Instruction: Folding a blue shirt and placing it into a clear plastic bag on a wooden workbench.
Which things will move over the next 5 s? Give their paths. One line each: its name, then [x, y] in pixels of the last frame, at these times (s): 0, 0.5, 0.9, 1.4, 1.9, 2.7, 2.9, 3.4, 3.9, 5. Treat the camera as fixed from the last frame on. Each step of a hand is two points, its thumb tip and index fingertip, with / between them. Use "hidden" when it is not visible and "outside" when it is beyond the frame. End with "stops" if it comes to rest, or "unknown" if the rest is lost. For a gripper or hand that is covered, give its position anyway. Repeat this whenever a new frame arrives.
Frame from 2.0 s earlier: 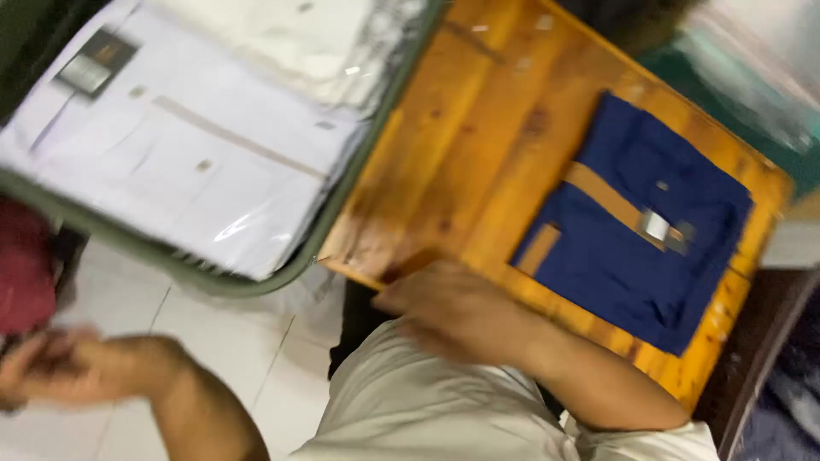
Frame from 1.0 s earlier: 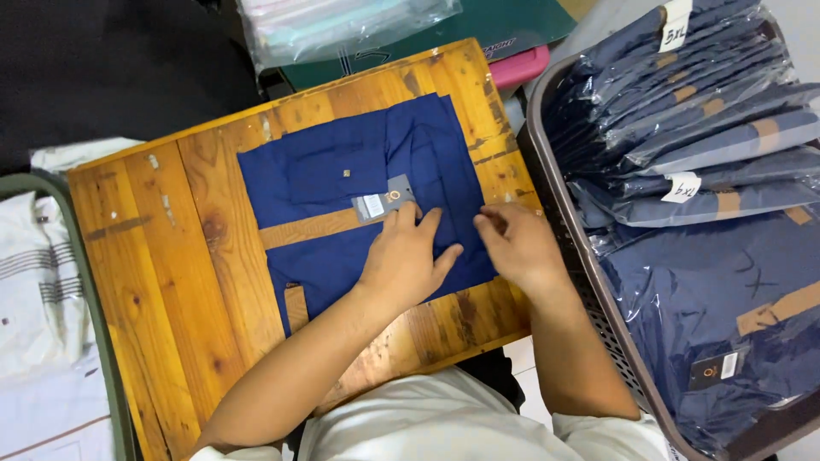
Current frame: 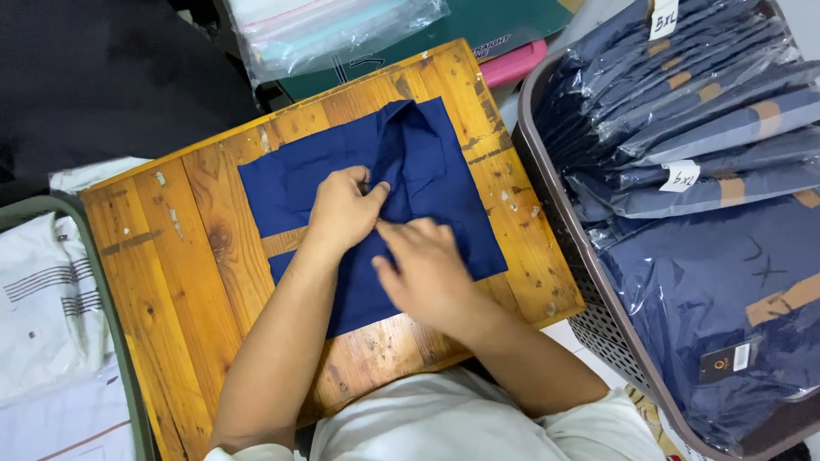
navy blue shirt with tan trim: [372, 215] [369, 217] [365, 214] [367, 210] [340, 226] [315, 239] [312, 238] [306, 236] [315, 231] [293, 238]
left hand: [383, 186]/[375, 193] [410, 184]/[398, 182] [422, 183]/[396, 190] [366, 205]/[370, 201] [233, 242]/[228, 230] [116, 323]/[121, 314] [111, 316]/[97, 302] [195, 301]/[176, 273] [206, 281]/[198, 266] [147, 340]/[129, 317]
right hand: [379, 260]/[375, 227] [434, 187]/[447, 185] [426, 177]/[413, 180] [413, 188]/[384, 185] [454, 180]/[482, 152] [492, 153]/[503, 123] [497, 154]/[497, 124] [336, 269]/[356, 204] [346, 263]/[367, 216] [304, 278]/[266, 213]

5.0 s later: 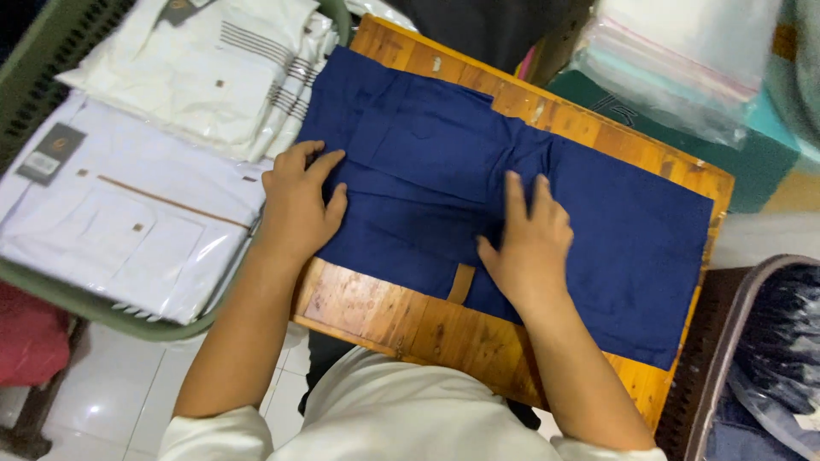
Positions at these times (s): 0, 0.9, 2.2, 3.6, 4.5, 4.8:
navy blue shirt with tan trim: [493, 205] [490, 210] [490, 214] [417, 185] [451, 204] [518, 209]
left hand: [338, 186]/[341, 156] [523, 264]/[545, 219] [496, 237]/[492, 181] [315, 170]/[291, 111] [636, 256]/[655, 229] [698, 250]/[754, 226]
right hand: [485, 246]/[514, 175] [549, 255]/[570, 237] [566, 260]/[586, 256] [669, 286]/[675, 267] [643, 339]/[676, 327] [663, 367]/[667, 358]

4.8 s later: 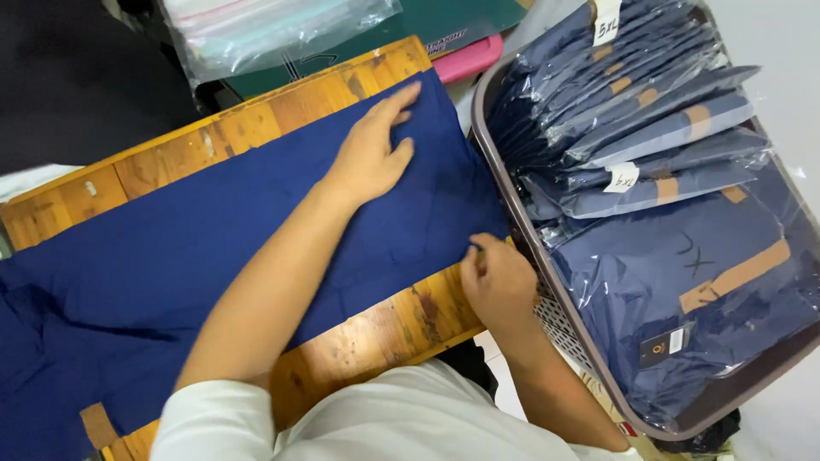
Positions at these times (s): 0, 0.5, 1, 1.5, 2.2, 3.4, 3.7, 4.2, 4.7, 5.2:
navy blue shirt with tan trim: [211, 262] [192, 286] [152, 315] [169, 309] [141, 320] [126, 335] [138, 330] [138, 330] [155, 321] [151, 325]
left hand: [404, 142]/[417, 87] [156, 295]/[121, 262] [130, 330]/[103, 295] outside outside outside outside unknown
right hand: [474, 248]/[472, 238] [375, 230]/[372, 183] [334, 252]/[337, 198] [327, 312]/[296, 270] [327, 181]/[303, 173] [396, 262]/[345, 244] [405, 255]/[358, 244] [384, 254]/[366, 274] [406, 280]/[367, 271] [328, 174]/[337, 125]

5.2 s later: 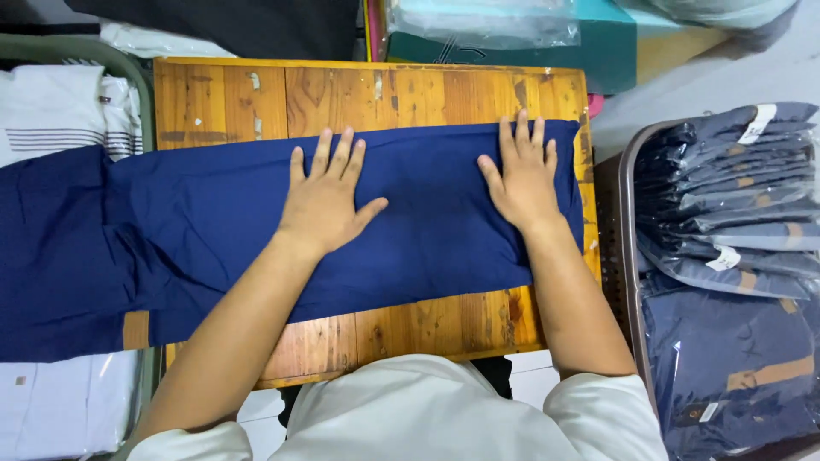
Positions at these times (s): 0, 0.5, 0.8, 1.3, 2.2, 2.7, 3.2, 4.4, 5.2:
navy blue shirt with tan trim: [263, 230] [260, 230] [253, 236] [254, 232] [246, 232] [250, 218] [244, 220] [244, 218] [247, 231]
left hand: [384, 200]/[361, 143] [379, 210]/[354, 140] [359, 213]/[335, 159] [355, 262]/[347, 213] outside outside outside outside [251, 326]/[262, 297]
right hand: [483, 157]/[505, 118] [478, 155]/[506, 114] [449, 180]/[454, 138] [468, 239]/[474, 190] [377, 263]/[375, 230] [169, 290]/[182, 262] [184, 303]/[198, 289] [193, 300]/[192, 282] [470, 233]/[475, 215]

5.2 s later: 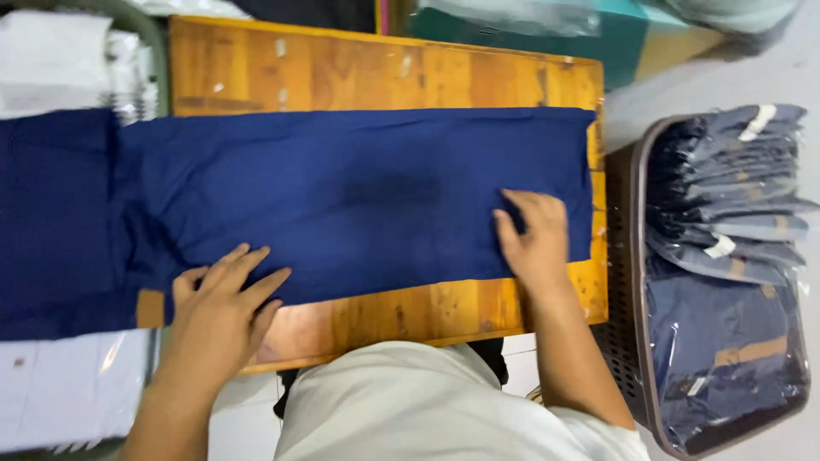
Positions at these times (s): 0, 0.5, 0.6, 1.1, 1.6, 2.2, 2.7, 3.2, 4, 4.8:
navy blue shirt with tan trim: [269, 207] [305, 201] [306, 200] [309, 202] [306, 202] [304, 199] [308, 204] [309, 201] [337, 204] [358, 203]
left hand: [275, 305]/[287, 275] [317, 301]/[318, 285] [334, 305]/[332, 276] [403, 166]/[391, 125] [394, 122]/[393, 122] [462, 205]/[456, 151] [491, 237]/[495, 172] [516, 249]/[513, 174] [543, 128]/[551, 114] [588, 108]/[588, 102]
right hand: [495, 216]/[501, 198] [527, 269]/[525, 264] [531, 265]/[527, 262] [562, 204]/[572, 192] [565, 173]/[576, 155] [565, 169]/[583, 154] [499, 153]/[508, 118] [548, 137]/[571, 104] [564, 214]/[588, 214] [570, 214]/[587, 187]

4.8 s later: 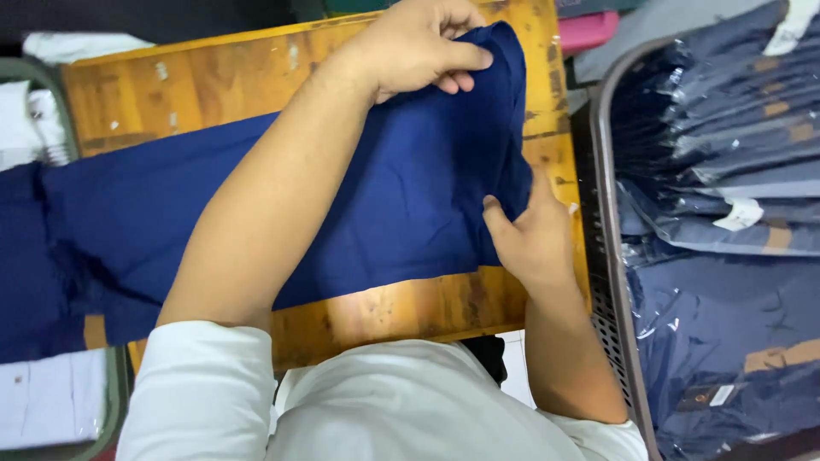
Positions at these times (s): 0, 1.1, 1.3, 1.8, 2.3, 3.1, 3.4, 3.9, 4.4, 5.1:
navy blue shirt with tan trim: [243, 218] [93, 248] [96, 252] [81, 253] [137, 241] [334, 199] [305, 204] [316, 205] [292, 212] [228, 237]
left hand: [488, 62]/[487, 54] [57, 155]/[68, 133] [98, 157]/[76, 137] [126, 195]/[46, 151] [278, 220]/[247, 167] [254, 235]/[240, 197] [117, 224]/[69, 218] [98, 187]/[79, 186] [92, 184]/[49, 149] [18, 193]/outside
right hand: [492, 198]/[519, 159] [144, 336]/[139, 253] [245, 219]/[256, 179] [297, 179]/[287, 161] [342, 173]/[333, 131] [512, 169]/[527, 124] [345, 144]/[330, 111] [200, 143]/[207, 103] [188, 149]/[178, 109] [134, 173]/[123, 160]

